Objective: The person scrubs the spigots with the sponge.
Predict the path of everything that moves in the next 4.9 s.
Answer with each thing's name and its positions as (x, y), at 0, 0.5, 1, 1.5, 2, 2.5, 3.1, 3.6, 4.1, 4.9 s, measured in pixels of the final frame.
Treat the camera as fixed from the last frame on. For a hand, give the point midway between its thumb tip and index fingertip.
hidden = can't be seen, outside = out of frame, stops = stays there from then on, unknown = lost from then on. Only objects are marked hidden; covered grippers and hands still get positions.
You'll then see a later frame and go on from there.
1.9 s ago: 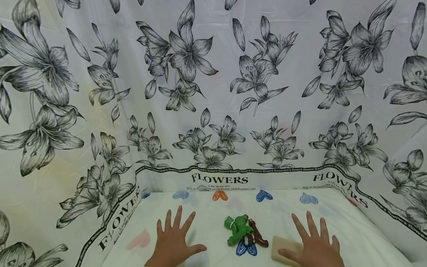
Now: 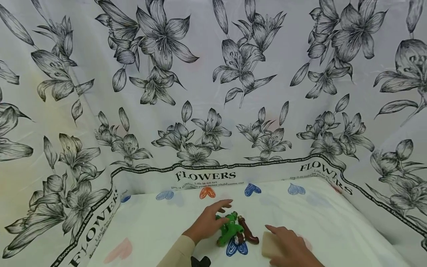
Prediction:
green plastic spigot: (230, 227) (230, 228) (230, 227) (229, 216) (224, 207) (224, 207) (231, 219) (228, 205) (227, 205) (229, 219)
beige sponge: (274, 245) (273, 245) (271, 243) (260, 226) (240, 219) (236, 218) (248, 209) (234, 225) (234, 222) (242, 211)
left hand: (226, 211) (228, 221) (225, 223) (221, 211) (218, 206) (220, 208) (224, 211) (220, 205) (219, 206) (222, 211)
right hand: (263, 246) (265, 246) (262, 243) (253, 225) (231, 217) (229, 219) (241, 208) (227, 224) (227, 223) (236, 212)

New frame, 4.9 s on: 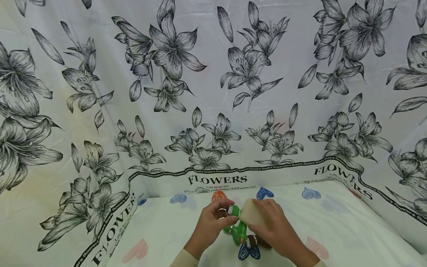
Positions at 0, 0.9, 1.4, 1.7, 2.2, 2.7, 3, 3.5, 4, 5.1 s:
green plastic spigot: (239, 221) (237, 208) (242, 222) (240, 222) (237, 209) (234, 206) (233, 208) (235, 215) (239, 220) (232, 209)
beige sponge: (252, 214) (245, 225) (256, 211) (252, 214) (242, 232) (247, 226) (248, 224) (255, 215) (260, 209) (246, 223)
left hand: (231, 212) (229, 209) (233, 213) (233, 212) (227, 208) (222, 206) (224, 208) (227, 210) (229, 212) (224, 208)
right hand: (245, 214) (237, 225) (249, 211) (246, 214) (234, 232) (238, 224) (239, 222) (247, 213) (252, 205) (236, 222)

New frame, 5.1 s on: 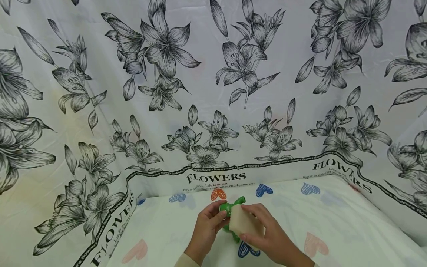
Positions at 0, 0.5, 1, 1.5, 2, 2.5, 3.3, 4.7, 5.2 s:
green plastic spigot: (230, 208) (232, 213) (238, 218) (232, 214) (229, 209) (232, 215) (235, 217) (236, 201) (228, 220)
beige sponge: (244, 222) (250, 214) (259, 205) (250, 217) (245, 225) (251, 216) (254, 213) (235, 222) (244, 211)
left hand: (222, 206) (225, 208) (228, 211) (226, 209) (224, 208) (226, 210) (226, 211) (231, 219) (235, 219)
right hand: (234, 221) (240, 212) (251, 203) (241, 214) (234, 224) (241, 215) (245, 211) (226, 221) (238, 209)

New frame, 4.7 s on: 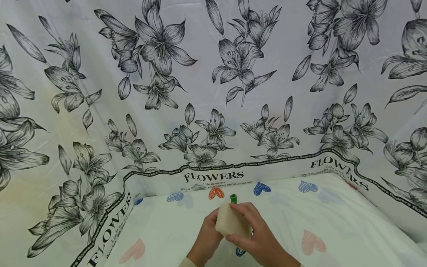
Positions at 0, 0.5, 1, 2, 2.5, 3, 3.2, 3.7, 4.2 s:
green plastic spigot: (234, 200) (226, 219) (227, 219) (234, 199) (227, 218) (224, 221) (234, 200) (235, 201) (230, 216)
beige sponge: (232, 222) (241, 210) (243, 209) (232, 215) (243, 208) (240, 211) (232, 218) (231, 220) (247, 207)
right hand: (223, 221) (235, 208) (236, 207) (226, 215) (236, 206) (233, 210) (227, 217) (225, 219) (240, 206)

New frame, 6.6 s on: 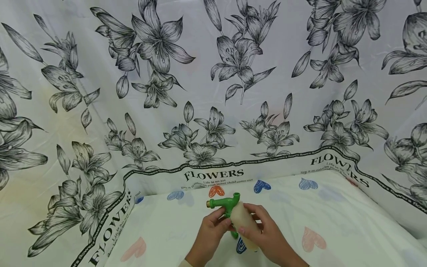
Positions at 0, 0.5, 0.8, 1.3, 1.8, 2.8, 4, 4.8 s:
left hand: (229, 213) (228, 213) (229, 216) (226, 213) (228, 215) (226, 212) (225, 211) (219, 208)

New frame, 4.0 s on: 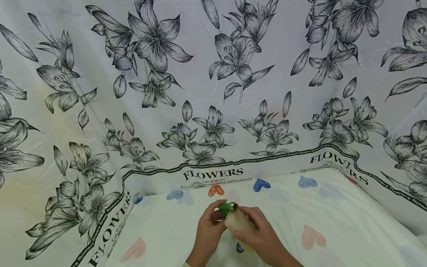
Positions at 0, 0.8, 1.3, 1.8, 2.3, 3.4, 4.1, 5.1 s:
green plastic spigot: (226, 208) (221, 206) (220, 205) (217, 205) (219, 209) (217, 209) (214, 205) (148, 221)
beige sponge: (239, 224) (243, 216) (241, 218) (236, 222) (244, 214) (240, 216) (234, 222) (259, 207)
left hand: (225, 211) (218, 208) (217, 206) (216, 206) (217, 210) (216, 211) (211, 205) (141, 223)
right hand: (230, 220) (234, 209) (234, 209) (228, 216) (236, 206) (232, 209) (225, 216) (253, 199)

